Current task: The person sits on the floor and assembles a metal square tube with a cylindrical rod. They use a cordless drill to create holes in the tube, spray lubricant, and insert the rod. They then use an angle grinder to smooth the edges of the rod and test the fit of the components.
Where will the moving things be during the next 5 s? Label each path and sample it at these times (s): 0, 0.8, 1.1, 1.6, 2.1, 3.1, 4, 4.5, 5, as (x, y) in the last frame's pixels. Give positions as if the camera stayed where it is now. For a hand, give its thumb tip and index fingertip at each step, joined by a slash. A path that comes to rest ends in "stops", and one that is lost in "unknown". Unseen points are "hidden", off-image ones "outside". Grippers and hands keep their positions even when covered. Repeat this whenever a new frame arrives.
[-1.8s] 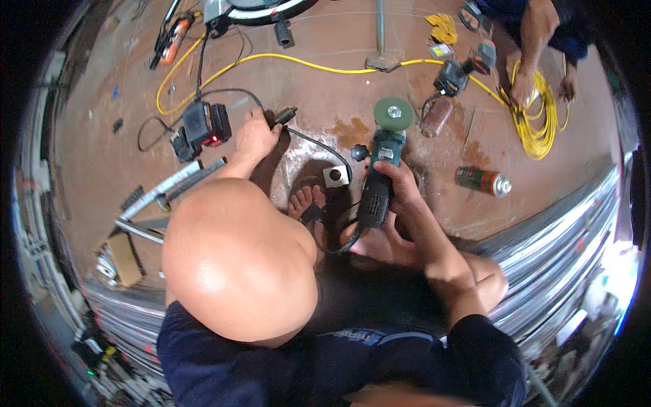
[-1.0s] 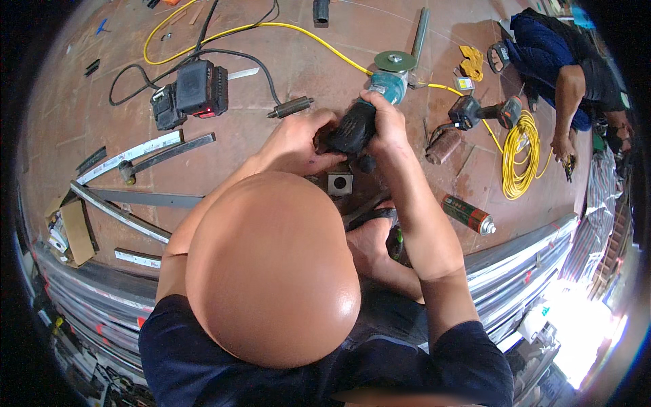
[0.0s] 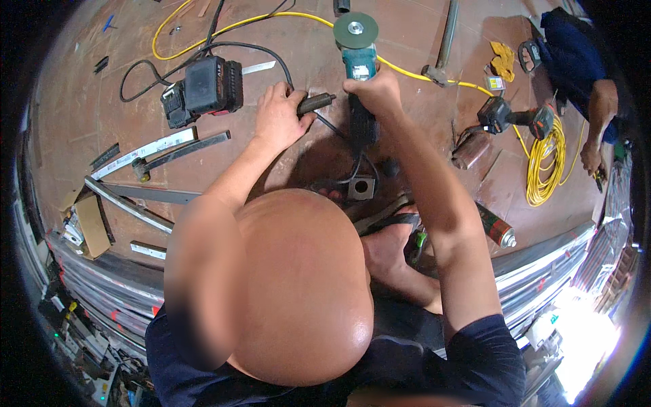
dark cylindrical metal rod: (314, 103) (391, 183) (441, 225) (456, 227) (459, 224) (457, 205) (438, 188) stops
square metal block with round bore: (361, 187) (363, 189) (363, 190) (345, 172) (347, 166) (416, 174) stops
left hand: (309, 115)/(302, 97) (385, 190)/(379, 166) (359, 204)/(373, 177) (348, 190)/(336, 164) (344, 185)/(330, 159) (408, 184)/(426, 163) (355, 219)/(369, 194) stops
right hand: (344, 84)/(362, 73) (387, 175)/(382, 164) (441, 218)/(433, 212) (461, 219)/(444, 211) (462, 218)/(447, 212) (454, 203)/(453, 196) (428, 188)/(438, 174) (427, 188)/(438, 176) (425, 186)/(437, 180)

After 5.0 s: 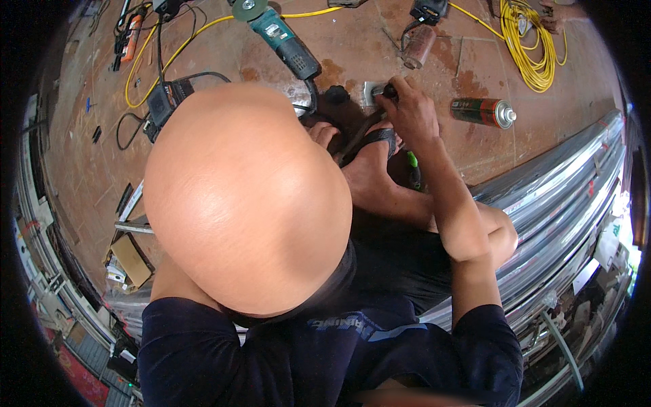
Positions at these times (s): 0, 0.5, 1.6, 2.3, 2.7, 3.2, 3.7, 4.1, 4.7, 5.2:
dark cylindrical metal rod: (388, 91) (380, 93) (502, 96) (449, 148) stops
square metal block with round bore: (372, 95) (372, 95) (392, 52) outside (435, 77) (410, 60) (424, 57) (516, 54) (476, 73) (463, 78)
left hand: (334, 158)/(336, 130) (340, 155)/(339, 124) (370, 69)/(408, 30) (491, 69)/outside (431, 123)/(446, 54) (381, 87)/(444, 37) (409, 95)/(449, 22) (506, 180)/outside (464, 166)/(509, 23) (444, 147)/(505, 35)
right hand: (380, 97)/(392, 88) (383, 100)/(387, 90) (470, 103)/(486, 80) (427, 116)/(434, 89) (439, 141)/(452, 102) (460, 220)/(416, 94) (533, 207)/(459, 93) (569, 249)/(522, 106) (489, 240)/(554, 148) (455, 242)/(527, 127)

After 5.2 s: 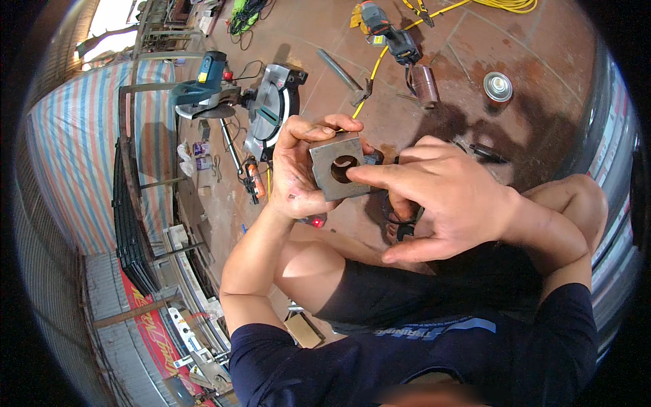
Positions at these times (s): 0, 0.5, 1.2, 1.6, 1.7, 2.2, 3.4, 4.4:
square metal block with round bore: (341, 168) (352, 165) (328, 155) (345, 174) (352, 173) (263, 139) (261, 190) (259, 192)
gray and orange cordless drill: (390, 34) (390, 34) (390, 34) (390, 34) (390, 34) (385, 25) (276, 406) (274, 386)
left hand: (353, 206)/(326, 135) (354, 208)/(338, 138) (338, 202)/(308, 121) (364, 215)/(334, 138) (372, 202)/(353, 135) (287, 157)/(268, 111) (296, 190)/(233, 158) (295, 191)/(229, 165)
right hand: (391, 251)/(356, 172) (396, 260)/(355, 172) (393, 210)/(387, 162) (379, 206)/(373, 153) (378, 202)/(387, 167) (392, 55)/(408, 23) (374, 355)/(306, 291) (378, 333)/(291, 278)

